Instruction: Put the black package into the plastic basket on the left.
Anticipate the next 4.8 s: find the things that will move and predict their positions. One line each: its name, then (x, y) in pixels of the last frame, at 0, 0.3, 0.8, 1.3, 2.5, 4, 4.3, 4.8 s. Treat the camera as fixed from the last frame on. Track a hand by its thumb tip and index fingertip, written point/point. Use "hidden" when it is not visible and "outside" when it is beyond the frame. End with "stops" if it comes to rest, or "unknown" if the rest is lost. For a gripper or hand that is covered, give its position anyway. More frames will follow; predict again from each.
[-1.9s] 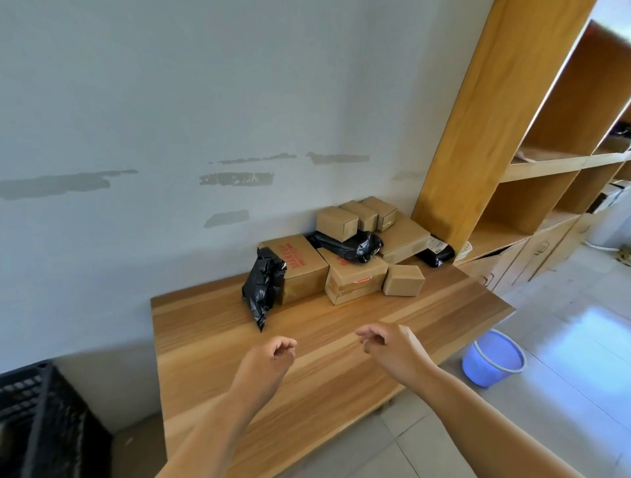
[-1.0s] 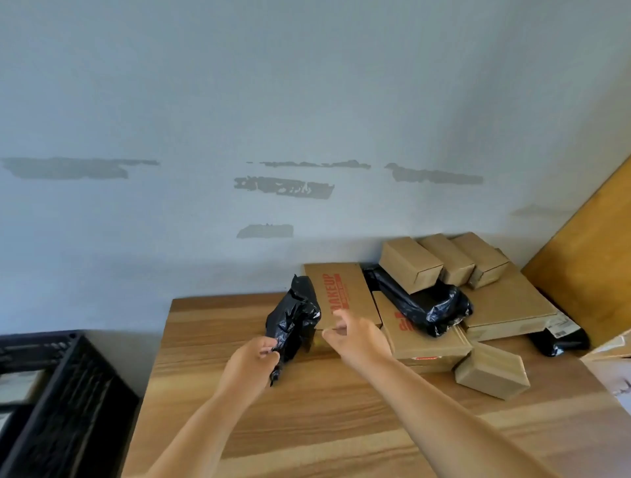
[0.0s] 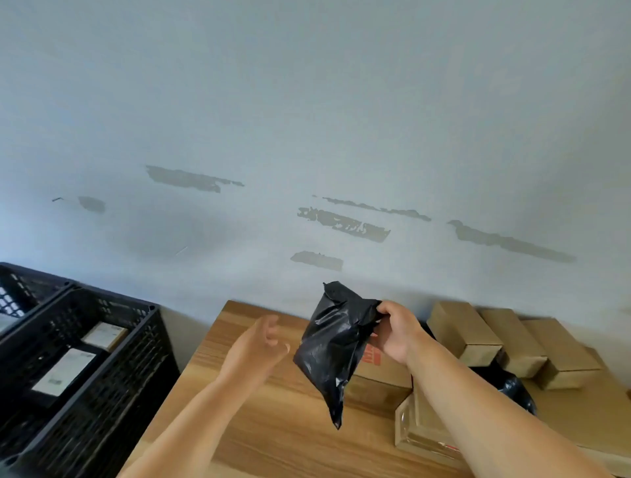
black plastic mailer package: (336, 345) (359, 328) (366, 303) (364, 259) (386, 257) (249, 305) (60, 343) outside
left hand: (285, 344)/(277, 312) (333, 319)/(309, 279) (351, 290)/(349, 283) (349, 256)/(349, 241) (354, 284)/(369, 251) (195, 332)/(172, 302) outside outside
right hand: (374, 315)/(369, 311) (394, 280)/(394, 277) (429, 243)/(421, 244) (454, 240)/(413, 265) (414, 279)/(433, 253) (273, 337)/(270, 313) (5, 396)/(21, 351) outside

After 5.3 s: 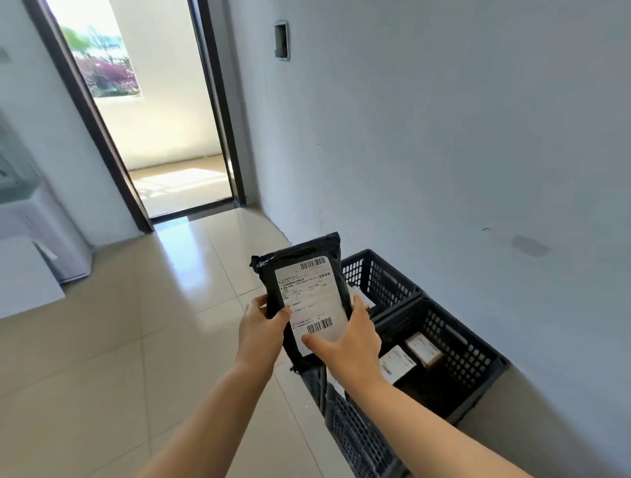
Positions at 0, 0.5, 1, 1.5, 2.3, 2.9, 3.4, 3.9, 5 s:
black plastic mailer package: (307, 301) (288, 244) (280, 215) (312, 223) (356, 250) (357, 277) stops
left hand: (285, 306)/(277, 296) (275, 253)/(268, 245) (273, 224)/(266, 219) (301, 225)/(304, 224) (335, 252)/(341, 252) (349, 287)/(365, 277) (341, 289)/(358, 284) (350, 290)/(360, 285) (351, 285)/(362, 280)
right hand: (298, 334)/(341, 292) (273, 268)/(316, 242) (267, 231)/(311, 226) (307, 254)/(344, 243) (357, 280)/(377, 263) (355, 299)/(369, 285) (356, 304)/(366, 288) (357, 293)/(368, 289) (358, 294)/(374, 289)

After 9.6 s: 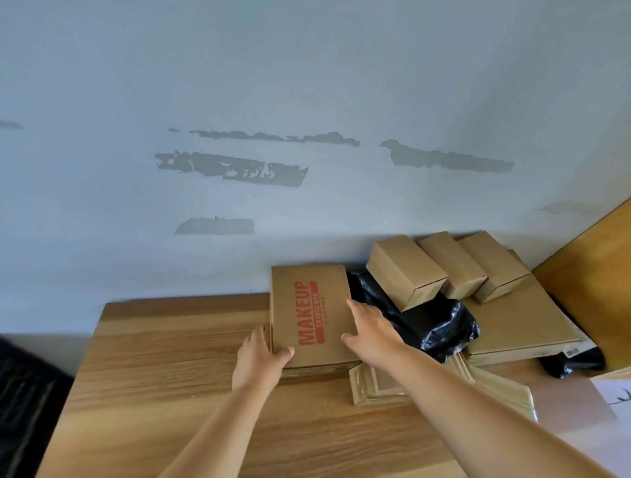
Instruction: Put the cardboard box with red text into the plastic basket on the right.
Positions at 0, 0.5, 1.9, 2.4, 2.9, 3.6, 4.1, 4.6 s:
cardboard box with red MAKEUP text: (313, 317) (297, 321) (441, 135) (458, 148) (470, 125) (464, 145) (417, 151) (302, 251)
left hand: (293, 346)/(269, 328) (276, 366)/(274, 336) (429, 112)/(433, 134) (497, 237)/(500, 129) (535, 241)/(489, 118) (484, 152)/(371, 86) (394, 201)/(394, 81) (249, 435)/(218, 363)
right hand: (340, 332)/(348, 294) (334, 326)/(338, 299) outside outside/(573, 137) outside/(604, 148) outside (584, 201)/(606, 204) (451, 307)/(462, 306)

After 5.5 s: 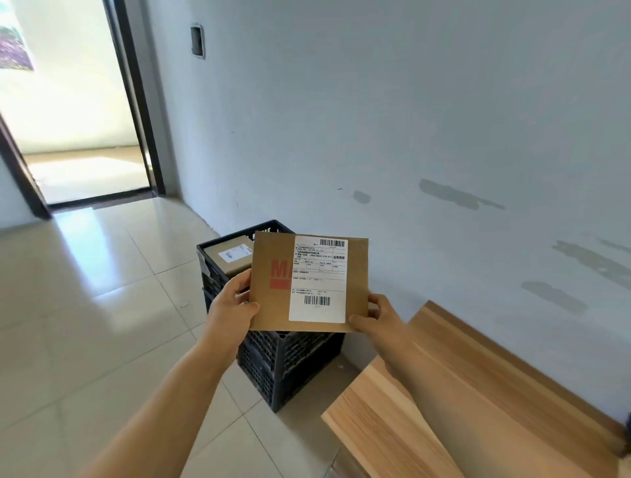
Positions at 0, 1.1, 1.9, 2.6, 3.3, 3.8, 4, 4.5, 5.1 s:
cardboard box with red MAKEUP text: (309, 282) (291, 242) (292, 277) (290, 304) (304, 313) (308, 317) stops
left hand: (253, 310)/(259, 269) (253, 237)/(264, 221) (268, 254)/(271, 253) (272, 295)/(269, 294) (286, 306)/(278, 305) (285, 306)/(284, 305) (286, 306)/(288, 306) (275, 304)/(288, 301) (266, 312)/(286, 309)
right hand: (349, 318)/(358, 296) (306, 249)/(312, 246) (298, 271)/(308, 268) (310, 280)/(311, 281) (318, 292)/(318, 285) (318, 309)/(313, 300) (316, 310)/(310, 303) (304, 315)/(304, 297) (294, 319)/(290, 300)

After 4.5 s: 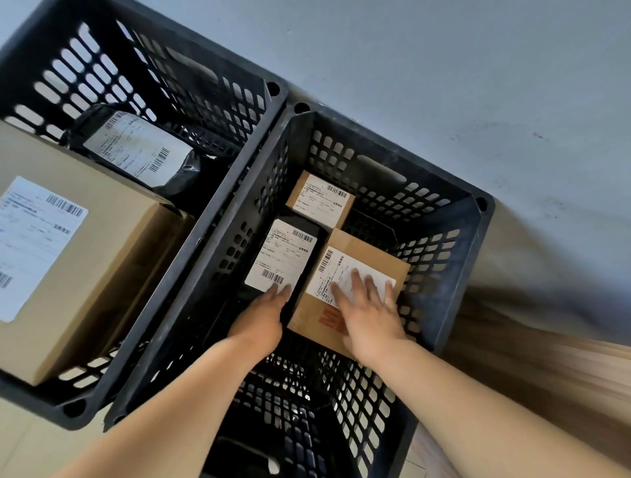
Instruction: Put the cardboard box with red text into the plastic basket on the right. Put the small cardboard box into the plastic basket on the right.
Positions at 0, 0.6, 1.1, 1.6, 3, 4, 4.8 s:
left hand: (265, 318)/(288, 282) (247, 326)/(286, 288) (264, 301)/(296, 268) (309, 327)/(351, 266) unknown
right hand: (354, 331)/(333, 275) (328, 334)/(297, 286) (358, 328)/(325, 263) (418, 397)/(449, 308) unknown

